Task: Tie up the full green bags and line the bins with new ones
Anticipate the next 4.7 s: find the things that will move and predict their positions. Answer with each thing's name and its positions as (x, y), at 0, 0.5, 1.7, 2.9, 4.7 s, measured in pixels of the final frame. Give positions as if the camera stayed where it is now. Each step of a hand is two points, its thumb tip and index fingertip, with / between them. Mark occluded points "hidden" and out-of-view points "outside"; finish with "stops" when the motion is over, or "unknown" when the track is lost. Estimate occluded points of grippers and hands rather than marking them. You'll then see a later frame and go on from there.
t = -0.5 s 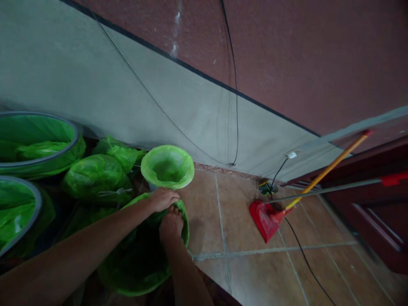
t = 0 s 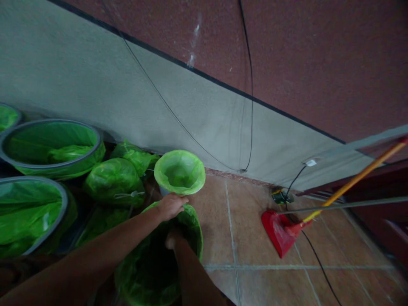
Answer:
green bin liner: (158, 253) (159, 253) (153, 253) (149, 256) (155, 259)
black round bin: (158, 257) (159, 257) (153, 256) (149, 258) (155, 261)
left hand: (183, 209)/(188, 204) (160, 202)/(159, 203) unknown

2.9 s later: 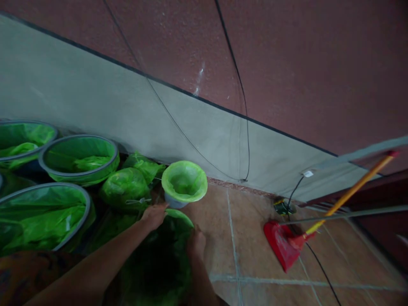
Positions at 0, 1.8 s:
left hand: (165, 213)/(168, 207) (168, 214)/(170, 217)
right hand: (195, 229)/(189, 229) (186, 219)/(185, 216)

